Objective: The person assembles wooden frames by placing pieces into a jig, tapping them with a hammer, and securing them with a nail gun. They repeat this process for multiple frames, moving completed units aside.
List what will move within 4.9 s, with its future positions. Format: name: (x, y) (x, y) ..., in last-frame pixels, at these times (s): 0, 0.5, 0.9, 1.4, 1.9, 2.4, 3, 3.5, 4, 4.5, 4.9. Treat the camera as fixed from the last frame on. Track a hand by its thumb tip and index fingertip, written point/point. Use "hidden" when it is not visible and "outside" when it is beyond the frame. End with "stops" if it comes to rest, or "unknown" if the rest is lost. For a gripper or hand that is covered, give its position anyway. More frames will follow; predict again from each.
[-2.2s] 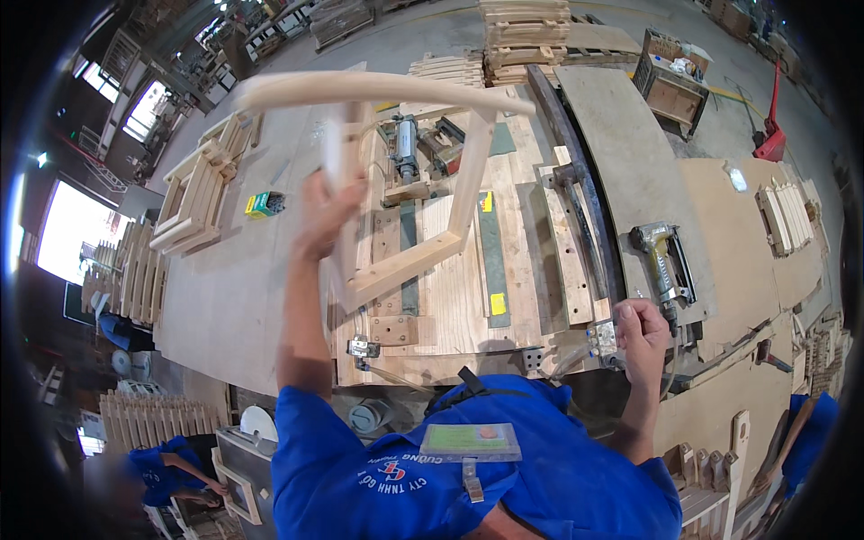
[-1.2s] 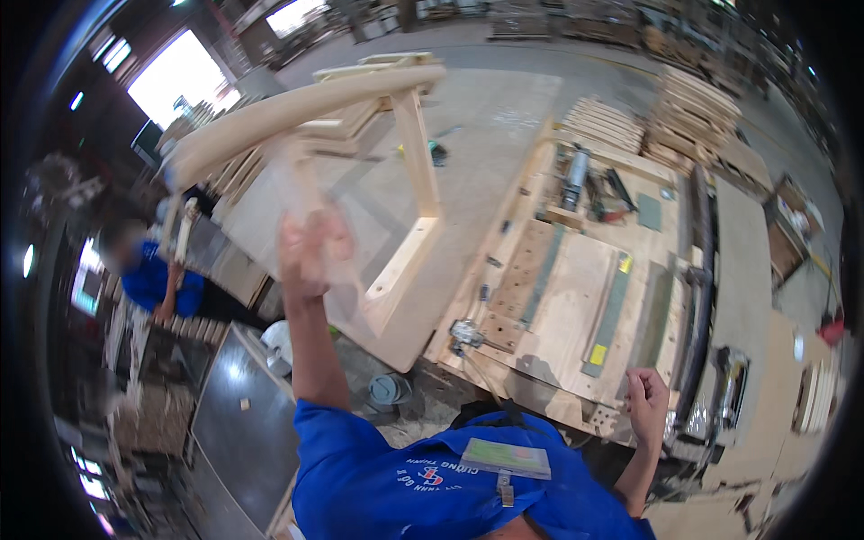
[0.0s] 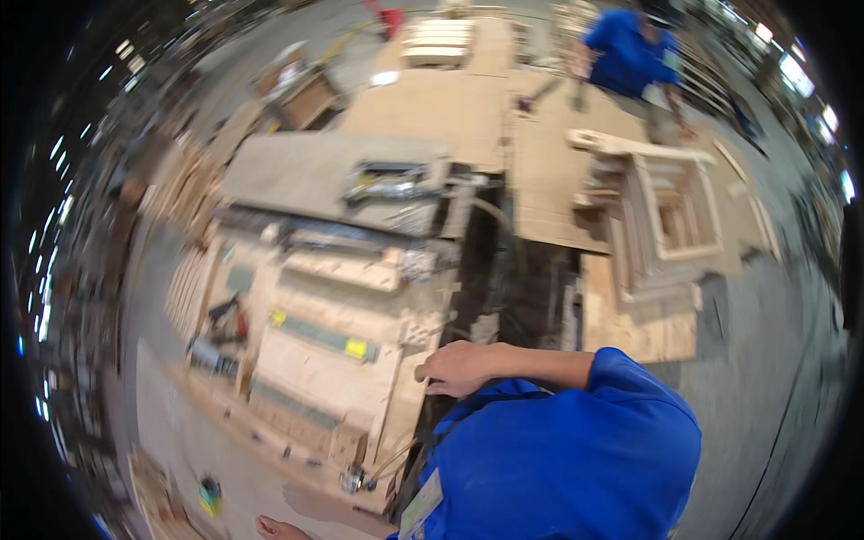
wooden frame: (675, 202) (690, 199) (672, 199) (605, 173) (300, 323) (278, 349) (289, 356) (281, 359) (288, 355) (296, 351) (296, 356)
dark mallet: (317, 240) (317, 240) (317, 240) (317, 240) (317, 240) (317, 240) (317, 240) (317, 240) (317, 240) (303, 244) (274, 266)
left hand: (257, 512)/(252, 512) (367, 312)/(362, 305) (418, 308)/(413, 304) (378, 310)/(376, 304) (410, 348)/(389, 330) (342, 364)/(333, 361) (352, 375)/(343, 374) (330, 419)/(315, 415) (324, 358)/(321, 358) (326, 348)/(328, 351) (327, 349)/(328, 352)
right hand: (434, 393)/(425, 378) (642, 179)/(637, 167) (656, 159)/(649, 154) (622, 133)/(631, 114) (331, 206)/(344, 169) (285, 287)/(290, 259) (314, 321)/(299, 303) (357, 367)/(343, 358) (404, 250)/(391, 226) (343, 255)/(334, 239) (301, 270)/(310, 268)

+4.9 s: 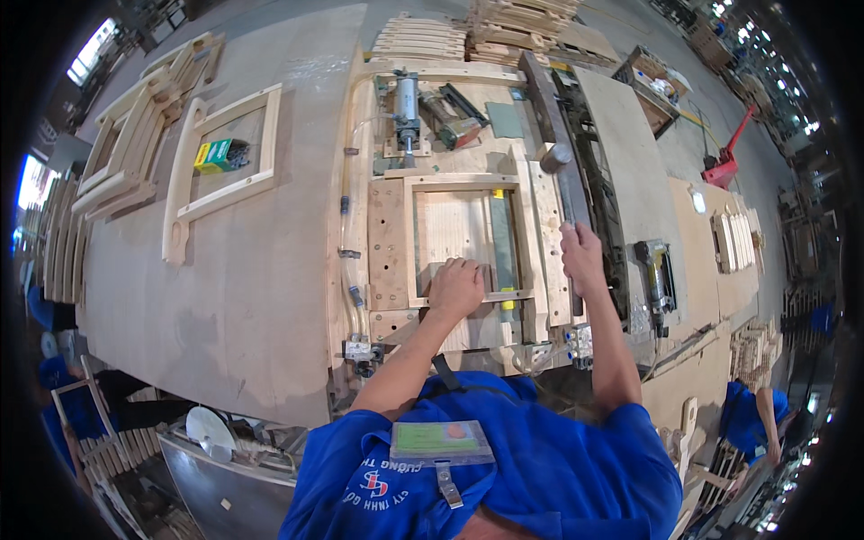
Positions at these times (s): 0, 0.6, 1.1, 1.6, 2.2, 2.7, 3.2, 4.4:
dark mallet: (562, 186) (449, 176) (440, 178) (579, 203) stops
pneumatic nail gun: (656, 274) (656, 274) (656, 274) (656, 274) (658, 271) (649, 292) (569, 320) (561, 205)
left hand: (485, 268)/(478, 267) (493, 273)/(485, 271) (487, 273)/(479, 270) (486, 272)/(479, 272) (525, 291)/(522, 289) (523, 310)/(523, 305) (554, 332)/(537, 344) (542, 222)/(536, 232)
right hand: (569, 223)/(569, 229) (475, 209)/(487, 218) (466, 214)/(476, 227) (576, 239)/(580, 243) (646, 274)/(664, 266) (649, 291)/(656, 285) (558, 318)/(567, 311) (545, 195)/(551, 196)

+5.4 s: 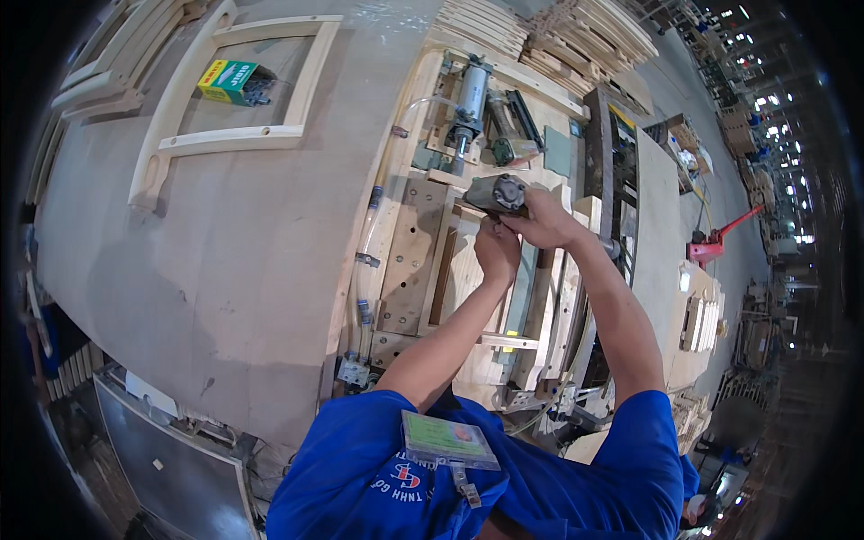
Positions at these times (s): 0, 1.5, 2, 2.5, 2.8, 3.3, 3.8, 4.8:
wooden frame: (489, 270) (489, 270) (489, 270) (489, 270) (489, 270) (497, 268) (509, 279) (466, 330)
pneumatic nail gun: (505, 202) (464, 319) (461, 321) (632, 357) (648, 352) stops
left hand: (511, 222)/(513, 224) (489, 326)/(494, 329) (487, 335)/(493, 339) (397, 362)/(399, 358) (432, 353)/(430, 337) (481, 333)/(478, 314) (492, 342)/(486, 325) (496, 389)/(483, 372)
right hand: (514, 221)/(511, 188) (467, 337)/(455, 313) (467, 345)/(455, 314) (626, 363)/(645, 342) (638, 346)/(656, 330) (556, 410)/(551, 402) (571, 399)/(569, 392) (630, 334)/(620, 310)

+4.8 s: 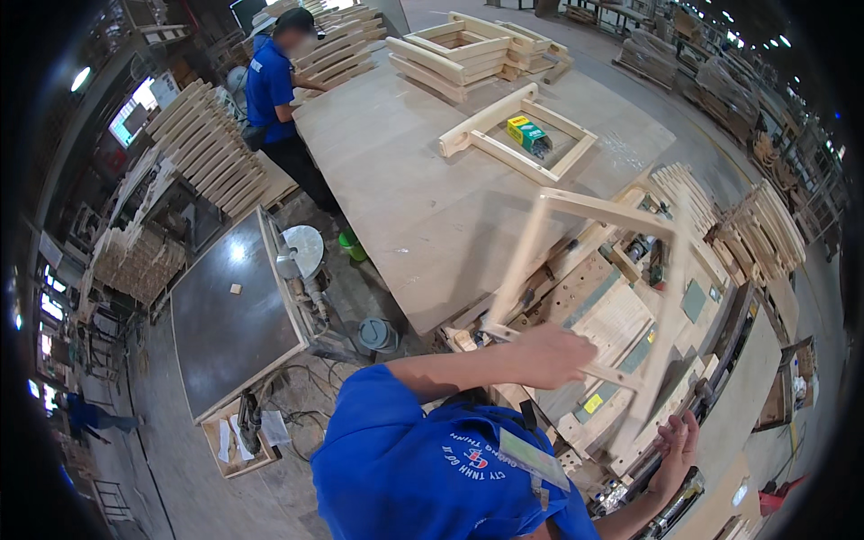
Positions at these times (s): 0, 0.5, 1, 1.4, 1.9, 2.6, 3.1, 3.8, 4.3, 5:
wooden frame: (594, 297) (382, 219) (363, 129) stops
wooden frame: outside outside outside outside outside outside outside (637, 351) (606, 343) (613, 345)
left hand: (579, 379)/(578, 360) (406, 262)/(397, 245) (399, 142)/(395, 135) (521, 228)/(521, 221) (582, 383)/(582, 380) (557, 466)/(557, 458) (591, 477)/(595, 469) (583, 404)/(591, 393) (568, 387)/(571, 376) (563, 383)/(573, 369)
right hand: (684, 426)/(684, 412) (622, 404)/(629, 392) (592, 437)/(605, 425) (574, 502)/(587, 494) outside unknown

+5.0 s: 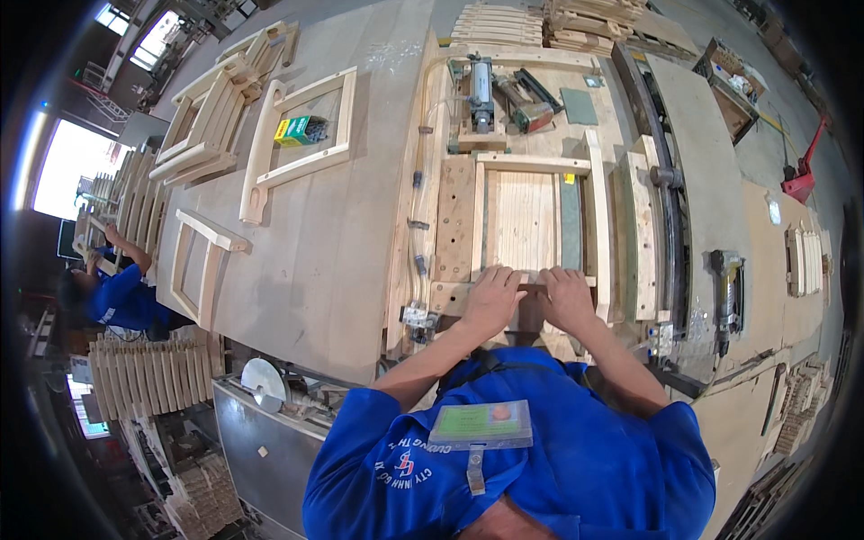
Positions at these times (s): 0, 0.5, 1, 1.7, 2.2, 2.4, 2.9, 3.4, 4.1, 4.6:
dark mallet: (670, 202) (670, 202) (670, 202) (640, 196) (638, 197) (640, 197) (653, 319) (663, 289) (521, 91) (521, 136)
left hand: (524, 297)/(520, 279) (530, 285)/(531, 270) (547, 252)/(542, 249) (547, 251)/(542, 251) (546, 257)/(541, 255) (544, 260)/(539, 258) (541, 259)/(540, 257) (545, 262)/(540, 259) stops
right hand: (538, 299)/(544, 284) (572, 309)/(581, 284) (669, 313)/(695, 299) (633, 239)/(649, 222) (634, 242)/(646, 221) (635, 242)/(644, 226) (646, 360)/(655, 365) (665, 331)/(669, 332) (539, 127)/(535, 117) (545, 148)/(539, 137)

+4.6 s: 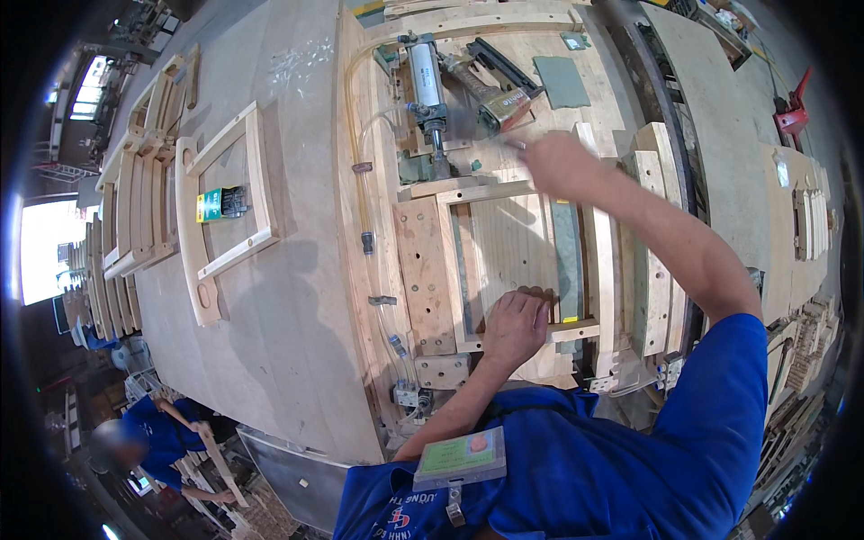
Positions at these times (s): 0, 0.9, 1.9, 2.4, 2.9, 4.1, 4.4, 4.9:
dark mallet: (493, 151) (711, 387) hidden (765, 242) (676, 316) (652, 217) stops
pneumatic nail gun: (744, 306) (744, 306) (744, 306) (744, 306) (744, 306) (746, 290) (737, 359) (624, 353)
left hand: (544, 309)/(540, 303) (539, 297)/(533, 293) (541, 297)/(534, 296) (541, 300)/(534, 295) (546, 298)/(539, 294) (595, 319)/(579, 312) (598, 372)/(591, 363) (616, 359)/(604, 359)
right hand: (529, 164)/(517, 144) (681, 393)/(685, 388) unknown

